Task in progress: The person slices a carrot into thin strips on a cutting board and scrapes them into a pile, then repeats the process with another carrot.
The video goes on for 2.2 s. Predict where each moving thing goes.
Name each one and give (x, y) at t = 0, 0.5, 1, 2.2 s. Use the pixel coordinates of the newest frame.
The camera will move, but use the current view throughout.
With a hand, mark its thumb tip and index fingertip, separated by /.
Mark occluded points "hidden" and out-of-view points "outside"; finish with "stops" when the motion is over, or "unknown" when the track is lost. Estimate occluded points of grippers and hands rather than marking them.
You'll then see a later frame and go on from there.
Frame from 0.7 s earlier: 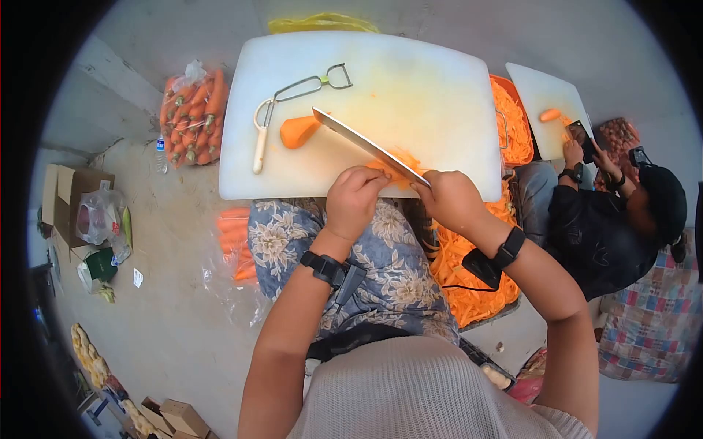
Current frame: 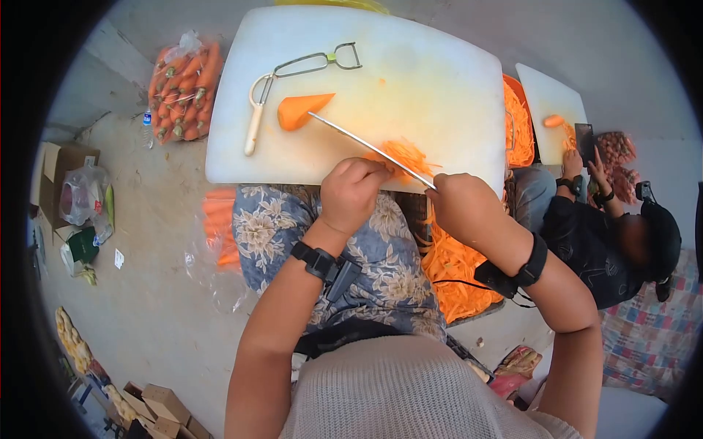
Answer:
right hand: (426, 194)/(441, 199) (431, 192)/(445, 198) (423, 191)/(435, 193) (411, 186)/(424, 192)

